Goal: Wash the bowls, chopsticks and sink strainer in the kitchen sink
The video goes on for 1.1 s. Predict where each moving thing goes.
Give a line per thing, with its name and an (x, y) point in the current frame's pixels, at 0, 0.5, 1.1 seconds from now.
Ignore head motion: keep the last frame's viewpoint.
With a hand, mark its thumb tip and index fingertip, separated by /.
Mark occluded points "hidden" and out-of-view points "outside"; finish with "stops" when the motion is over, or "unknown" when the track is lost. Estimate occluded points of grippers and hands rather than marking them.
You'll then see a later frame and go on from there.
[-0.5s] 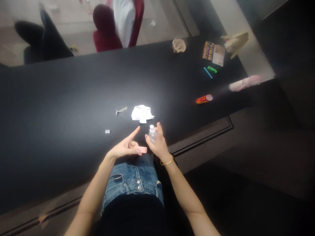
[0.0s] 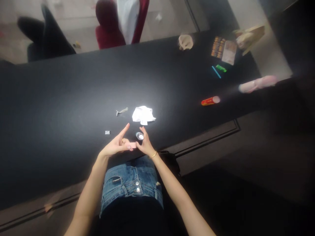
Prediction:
pink bottle cap: (132, 146) (126, 137) (126, 151)
left hand: (131, 147)/(127, 125) (118, 137)/(120, 125) (121, 152)/(120, 121)
right hand: (138, 141)/(141, 128) (149, 121)/(157, 114) (147, 115)/(149, 116)

